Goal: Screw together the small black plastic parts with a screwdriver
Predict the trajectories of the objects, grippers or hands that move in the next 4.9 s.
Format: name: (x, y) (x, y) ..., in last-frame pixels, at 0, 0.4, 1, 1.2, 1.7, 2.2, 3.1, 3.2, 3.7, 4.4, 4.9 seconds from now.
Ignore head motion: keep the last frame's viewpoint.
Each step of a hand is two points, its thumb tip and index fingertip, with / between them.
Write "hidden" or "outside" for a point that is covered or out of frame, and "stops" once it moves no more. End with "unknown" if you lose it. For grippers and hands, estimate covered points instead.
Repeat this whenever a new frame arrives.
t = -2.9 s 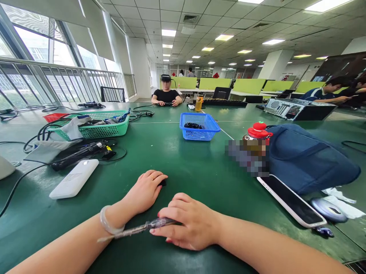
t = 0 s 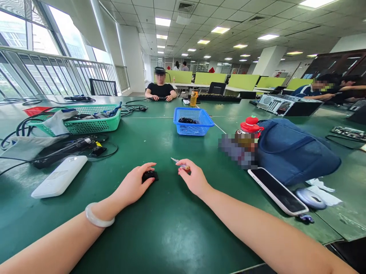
clear-handled screwdriver: (182, 165) (167, 190) (170, 192) (169, 193) (169, 191) (167, 193) (163, 199) (164, 201) (164, 203) (164, 201) (161, 202)
black plastic housing: (150, 176) (149, 177) (152, 181) (152, 182) (152, 180) (152, 182) (155, 183) stops
left hand: (152, 178)/(155, 166) (156, 183)/(156, 168) (158, 184)/(160, 177) (158, 185)/(161, 178) (158, 183)/(160, 176) (158, 183)/(160, 176) (156, 186)/(161, 178) stops
right hand: (179, 168)/(176, 167) (167, 201)/(165, 199) (167, 200)/(167, 198) (167, 200)/(167, 199) (166, 201)/(165, 199) (166, 201)/(164, 199) (160, 212)/(162, 207) (160, 212)/(162, 207) (159, 224)/(163, 214) (160, 218)/(163, 211) (157, 220)/(161, 211)

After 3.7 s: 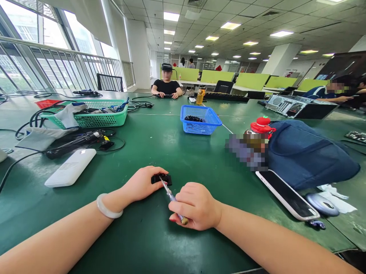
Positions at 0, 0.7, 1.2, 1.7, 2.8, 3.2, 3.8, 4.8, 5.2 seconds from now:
clear-handled screwdriver: (173, 199) (172, 198) (169, 198) (171, 200) (172, 200) (174, 200) (175, 204) (176, 193) (177, 193)
left hand: (164, 183)/(168, 175) (164, 182)/(169, 175) (164, 182)/(168, 176) (165, 187)/(166, 179) (164, 185)/(171, 171) (162, 183)/(170, 173) (161, 176)/(167, 169) (154, 173)/(158, 162) (161, 186)/(169, 173)
right hand: (168, 220)/(171, 210) (169, 214)/(171, 207) (165, 215)/(169, 207) (168, 220)/(170, 211) (170, 217)/(172, 211) (174, 213)/(175, 208) (175, 226)/(174, 217) (179, 208)/(176, 204) (179, 209)/(177, 205)

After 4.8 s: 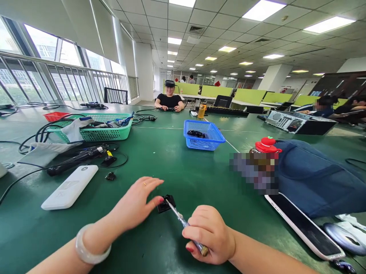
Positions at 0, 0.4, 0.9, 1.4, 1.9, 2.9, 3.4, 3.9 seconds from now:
clear-handled screwdriver: (184, 223) (185, 222) (185, 218) (189, 213) (191, 207) (194, 194) stops
black plastic housing: (166, 204) (169, 202) (168, 202) (153, 178) hidden hidden hidden hidden
left hand: (158, 194)/(163, 181) (165, 208)/(174, 193) (166, 207)/(174, 196) (150, 181)/(155, 169) (127, 179)/(134, 173) (119, 180)/(122, 181) (114, 178)/(116, 174) (117, 172)/(115, 169)
right hand: (189, 244)/(184, 237) (189, 244)/(185, 238) (188, 235)/(183, 229) (197, 232)/(189, 224) (195, 219)/(189, 216) (196, 199)/(192, 198) stops

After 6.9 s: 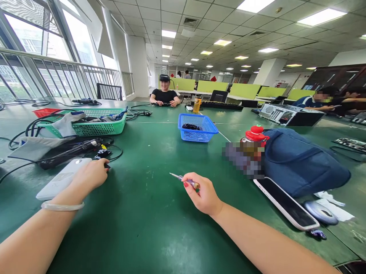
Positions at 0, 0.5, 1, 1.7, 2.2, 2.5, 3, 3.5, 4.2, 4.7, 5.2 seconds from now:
black plastic housing: (107, 167) (104, 166) (103, 167) (103, 174) (103, 174) (103, 174) (104, 173) (105, 172) (105, 171) (105, 171) (118, 170)
left hand: (106, 168)/(106, 163) (103, 163)/(103, 159) (108, 164)/(103, 156) (91, 169)/(100, 158) (97, 164)/(102, 157) (100, 158)/(99, 151) (104, 169)/(102, 164) unknown

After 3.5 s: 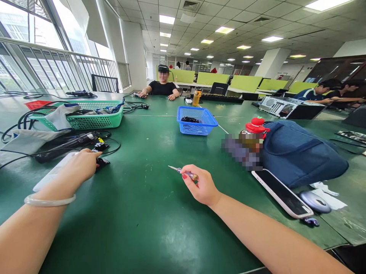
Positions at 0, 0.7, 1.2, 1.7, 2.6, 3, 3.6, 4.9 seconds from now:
clear-handled screwdriver: (184, 172) (183, 173) (184, 173) (182, 173) (182, 188) (175, 195) (177, 196) (174, 198)
black plastic housing: (102, 166) (102, 164) (102, 164) (116, 164) (163, 181) stops
right hand: (183, 176)/(181, 177) (184, 175)/(181, 176) (183, 176)/(180, 176) (183, 175)/(180, 176) (180, 190)/(178, 192) (172, 202)/(176, 202) (169, 206)/(178, 205) (165, 207)/(176, 207)

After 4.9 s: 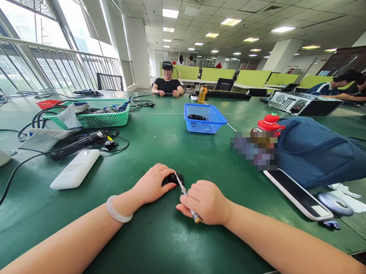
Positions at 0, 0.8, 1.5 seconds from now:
clear-handled screwdriver: (186, 196) (187, 195) (182, 203)
right hand: (178, 204)/(188, 204) (179, 208)/(187, 204) (174, 229)/(187, 220)

